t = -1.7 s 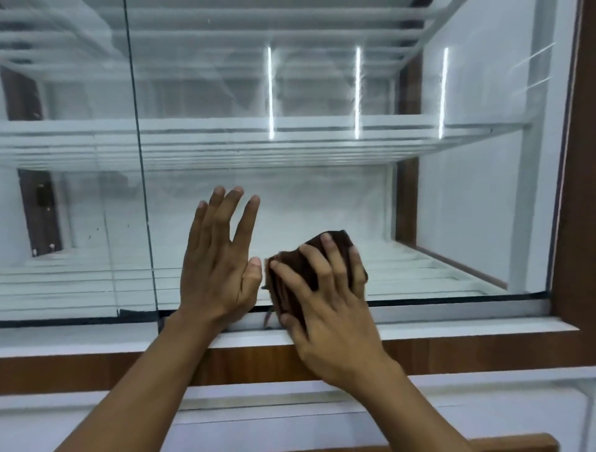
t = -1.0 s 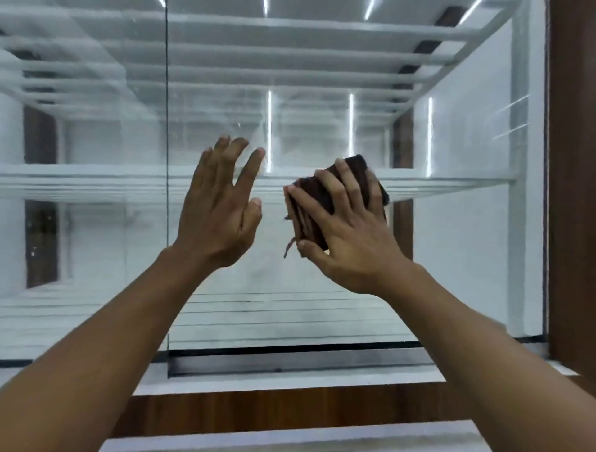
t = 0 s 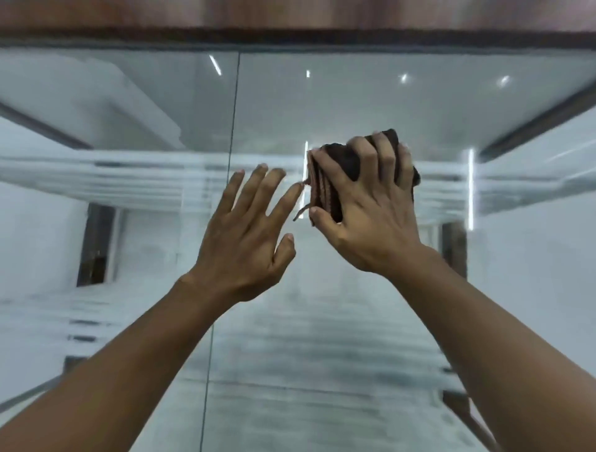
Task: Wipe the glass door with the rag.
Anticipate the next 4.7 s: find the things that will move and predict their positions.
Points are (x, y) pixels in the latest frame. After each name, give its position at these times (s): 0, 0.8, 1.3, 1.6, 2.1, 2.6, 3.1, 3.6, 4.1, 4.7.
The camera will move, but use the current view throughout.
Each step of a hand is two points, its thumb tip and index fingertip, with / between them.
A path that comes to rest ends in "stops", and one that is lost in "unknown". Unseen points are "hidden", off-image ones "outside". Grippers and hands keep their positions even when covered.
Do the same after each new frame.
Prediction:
dark brown folded rag: (359, 172) (300, 97) (297, 132) (273, 223) (258, 372) outside outside (307, 220) (252, 66) (108, 83)
left hand: (284, 230)/(289, 182) (237, 115)/(235, 70) (225, 138)/(223, 104) (215, 210)/(212, 159) (190, 383)/(189, 316) (182, 440)/(183, 371) outside/(184, 421) (211, 289)/(211, 232) (183, 111)/(186, 67) (55, 89)/(63, 62)
right hand: (314, 207)/(323, 152) (261, 119)/(276, 75) (256, 156)/(269, 115) (235, 250)/(245, 203) (221, 400)/(230, 342) outside outside (269, 241)/(285, 193) (225, 76)/(237, 51) (65, 93)/(86, 66)

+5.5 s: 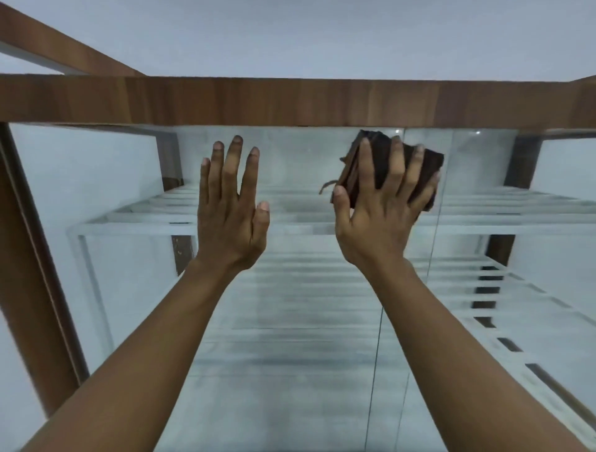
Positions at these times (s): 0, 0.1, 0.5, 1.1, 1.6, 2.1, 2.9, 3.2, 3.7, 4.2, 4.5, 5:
dark brown folded rag: (389, 171) (310, 178) (386, 199) (324, 285) (341, 325) (387, 361) (321, 446) (350, 409) (328, 380) (286, 252) (274, 171) (158, 182)
left hand: (259, 196)/(251, 147) (248, 203)/(237, 158) (281, 241)/(270, 198) (269, 276)/(263, 235) (264, 307)/(265, 271) (280, 371)/(278, 345) (273, 421)/(278, 390) (278, 425)/(277, 398) (282, 424)/(278, 397) (231, 280)/(229, 242) (193, 200)/(188, 156) (107, 200)/(97, 153)
right hand: (342, 184)/(372, 139) (271, 197)/(279, 151) (338, 209)/(365, 170) (293, 304)/(296, 268) (309, 335)/(314, 305) (352, 363)/(363, 334) outside/(300, 439) (318, 417)/(331, 391) (303, 391)/(304, 365) (259, 272)/(254, 236) (238, 191)/(240, 143) (124, 202)/(121, 161)

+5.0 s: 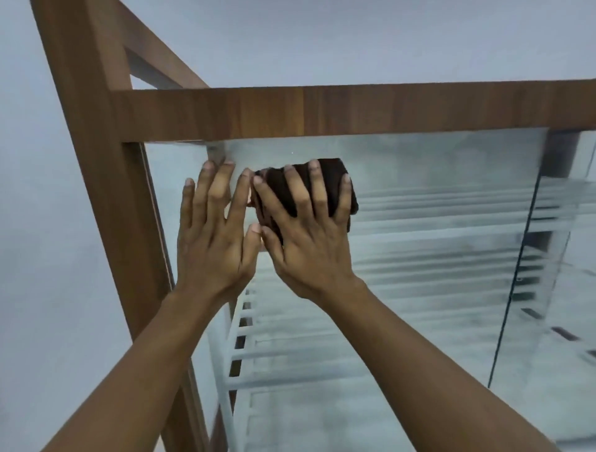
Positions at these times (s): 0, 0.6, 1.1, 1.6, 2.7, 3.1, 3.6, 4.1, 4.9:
dark brown folded rag: (304, 196) (309, 224) (347, 287) (367, 338) outside outside outside (291, 355) (215, 211)
left hand: (253, 217)/(241, 169) (234, 249)/(223, 200) (244, 319)/(225, 273) (260, 398)/(247, 362) outside/(253, 437) outside/(253, 439) outside/(258, 440) (245, 366)/(236, 332) (143, 216)/(124, 158)
right hand: (266, 219)/(266, 176) (280, 243)/(278, 204) (311, 297)/(317, 263) (330, 343)/(346, 312) outside outside outside/(366, 443) (261, 372)/(258, 342) (190, 233)/(178, 189)

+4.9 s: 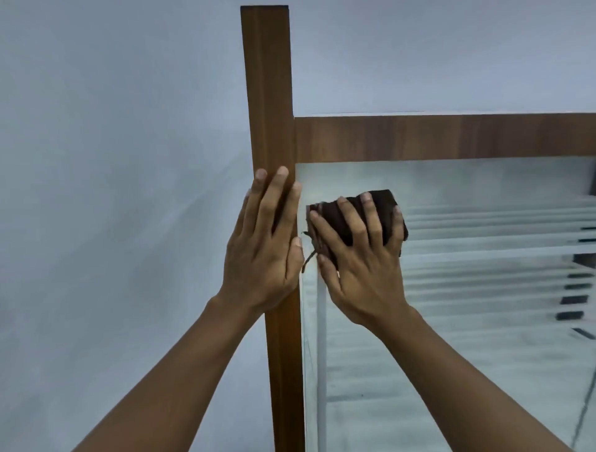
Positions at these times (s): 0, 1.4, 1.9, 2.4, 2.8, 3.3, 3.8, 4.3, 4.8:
dark brown folded rag: (355, 226) (342, 327) (343, 426) outside (340, 439) outside (342, 337) (336, 191) (279, 204)
left hand: (293, 229)/(289, 176) (293, 299)/(286, 259) (304, 417)/(296, 378) outside/(295, 433) outside outside (298, 346)/(290, 304) (267, 204)/(249, 145) (250, 227)/(249, 178)
right hand: (324, 246)/(322, 204) (306, 341)/(310, 306) (310, 437)/(313, 409) outside (308, 449)/(314, 424) outside (306, 350)/(312, 313) (306, 206)/(313, 161) (251, 216)/(262, 172)

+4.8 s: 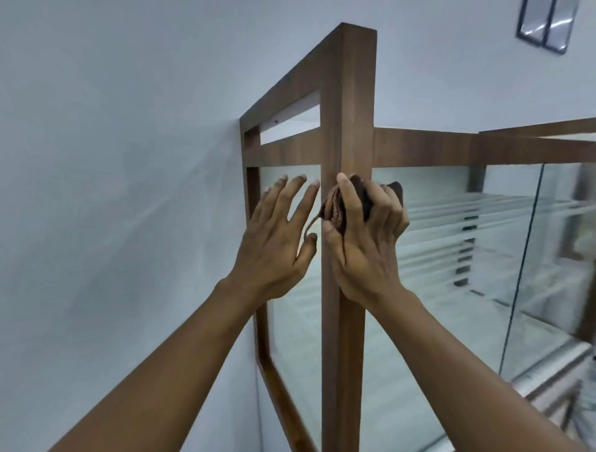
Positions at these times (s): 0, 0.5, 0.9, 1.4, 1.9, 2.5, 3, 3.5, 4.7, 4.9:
dark brown folded rag: (363, 205) (342, 189) (331, 188) (319, 194) (294, 207) (311, 212) (312, 208) (302, 195) (310, 373) (301, 399)
left hand: (314, 230)/(310, 182) (308, 204)/(312, 164) (303, 201)/(300, 160) (291, 204)/(290, 172) (276, 199)/(279, 174) (282, 206)/(285, 179) (279, 204)/(284, 178) (276, 203)/(284, 178) (286, 356)/(288, 332) (285, 368)/(287, 345)
right hand: (327, 219)/(344, 177) (318, 203)/(321, 159) (324, 202)/(312, 160) (308, 198)/(311, 173) (287, 217)/(286, 193) (307, 218)/(309, 188) (308, 214)/(311, 182) (296, 201)/(299, 171) (306, 366)/(307, 345) (296, 400)/(293, 377)

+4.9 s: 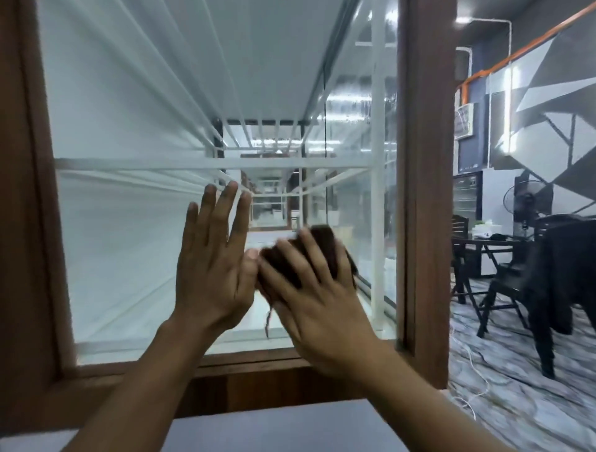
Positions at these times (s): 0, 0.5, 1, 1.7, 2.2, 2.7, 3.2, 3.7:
dark brown folded rag: (305, 266) (316, 320) (360, 296) outside outside outside outside outside
left hand: (248, 243)/(243, 191) (243, 285)/(234, 231) (245, 291)/(239, 236) (237, 13)/outside outside outside outside outside
right hand: (279, 296)/(265, 252) (291, 351)/(281, 306) (332, 316)/(330, 268) (287, 12)/outside outside outside outside outside

